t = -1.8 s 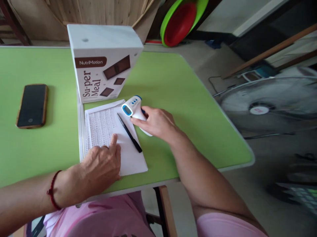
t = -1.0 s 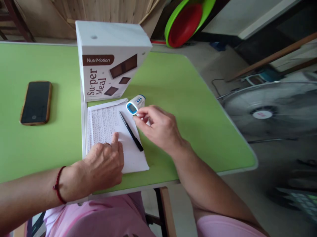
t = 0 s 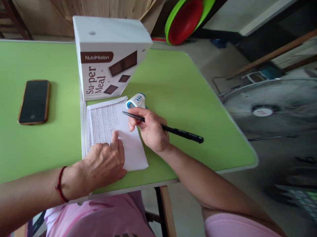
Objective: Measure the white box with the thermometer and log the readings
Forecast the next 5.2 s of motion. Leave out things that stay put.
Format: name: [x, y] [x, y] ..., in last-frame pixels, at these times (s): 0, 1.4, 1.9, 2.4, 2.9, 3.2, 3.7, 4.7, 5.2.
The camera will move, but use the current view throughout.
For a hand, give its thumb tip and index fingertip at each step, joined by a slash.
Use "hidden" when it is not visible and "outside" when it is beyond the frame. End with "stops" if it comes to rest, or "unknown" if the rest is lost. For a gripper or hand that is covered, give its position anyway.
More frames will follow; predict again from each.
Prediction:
black pen: [162, 127] [150, 128] [147, 129] [148, 129] [148, 128] [149, 127] [150, 127] [153, 126] [153, 126]
right hand: [145, 115]/[129, 116] [125, 125]/[129, 128] [124, 124]/[128, 130] [124, 124]/[128, 129] [125, 124]/[129, 129] [125, 124]/[129, 129] [126, 123]/[130, 129] [129, 122]/[133, 128] [129, 123]/[133, 128]

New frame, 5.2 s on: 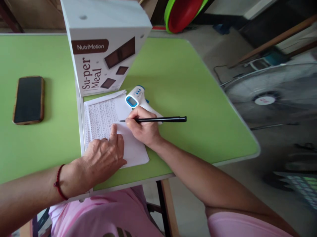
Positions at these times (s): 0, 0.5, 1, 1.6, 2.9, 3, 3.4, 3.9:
white Super Meal box: [104, 59] [104, 59] [104, 59] [104, 59] [95, 43] [95, 42] [118, 67] [117, 67]
white and blue infrared thermometer: [142, 103] [142, 103] [142, 103] [142, 103] [147, 93] [155, 95] [136, 114] [135, 115]
black pen: [154, 120] [153, 120] [152, 121] [160, 125] [133, 126] stops
right hand: [129, 118]/[133, 124] [128, 117]/[132, 123] [128, 118]/[131, 123] [130, 116]/[130, 118] [138, 105]/[142, 100] [142, 110]/[138, 104] [130, 127]/[123, 120] [125, 124]/[120, 118]

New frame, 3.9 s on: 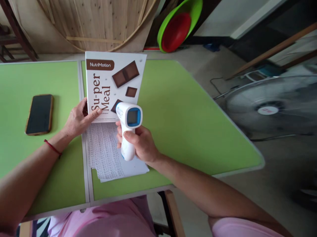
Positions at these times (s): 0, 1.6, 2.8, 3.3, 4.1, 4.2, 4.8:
white Super Meal box: [113, 88] hidden [98, 81] stops
white and blue infrared thermometer: [129, 126] [149, 116] [137, 112] [140, 111] [140, 115] stops
black pen: [130, 136] [130, 136] [130, 136] [130, 136] [140, 127] [160, 128] [150, 129]
right hand: [120, 134]/[118, 129] [133, 127]/[140, 124] [131, 121]/[138, 119] [136, 119]/[143, 114] [133, 125]/[132, 114] [142, 122]/[133, 120] [124, 129]/[125, 130]

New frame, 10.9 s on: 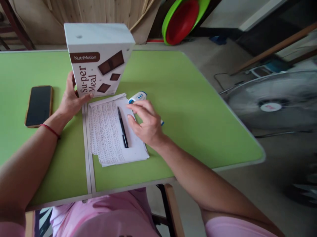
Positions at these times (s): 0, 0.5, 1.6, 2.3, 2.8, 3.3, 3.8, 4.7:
white Super Meal box: [95, 64] [91, 60] [108, 74] [110, 75] [108, 74] [95, 69] [101, 67] [101, 67]
white and blue infrared thermometer: [141, 99] [141, 105] [122, 116] [122, 117] [128, 116] [146, 108] [150, 109] [135, 111]
right hand: [131, 115]/[124, 107] [139, 114]/[145, 113] [117, 125]/[118, 124] [116, 128]/[117, 127] [121, 130]/[124, 122] [133, 121]/[140, 114] [137, 122]/[144, 116] [130, 118]/[137, 116]

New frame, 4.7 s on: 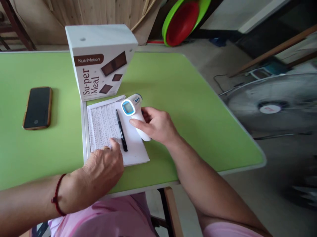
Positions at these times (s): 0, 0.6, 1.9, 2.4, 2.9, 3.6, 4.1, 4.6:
white and blue infrared thermometer: [136, 114] [138, 116] [142, 115] stops
black pen: [121, 131] [121, 131] [123, 121] [129, 132] [128, 131] [121, 133] [123, 136] [129, 138]
paper log sheets: [113, 132] [113, 132] [113, 132] [115, 132] [115, 132] [108, 132] [106, 133] [105, 133]
left hand: [109, 161]/[116, 148] [109, 159]/[115, 145] [94, 115]/[91, 102] [95, 109]/[92, 98] [102, 111]/[96, 112] [94, 122]/[94, 115] [89, 124]/[86, 121] [85, 116]/[76, 107]
right hand: [130, 121]/[137, 118] [133, 122]/[142, 123] [129, 130]/[119, 126] [125, 131]/[121, 126] [125, 130]/[122, 124] [121, 131]/[115, 124] [123, 131]/[115, 129] [120, 132]/[119, 131]

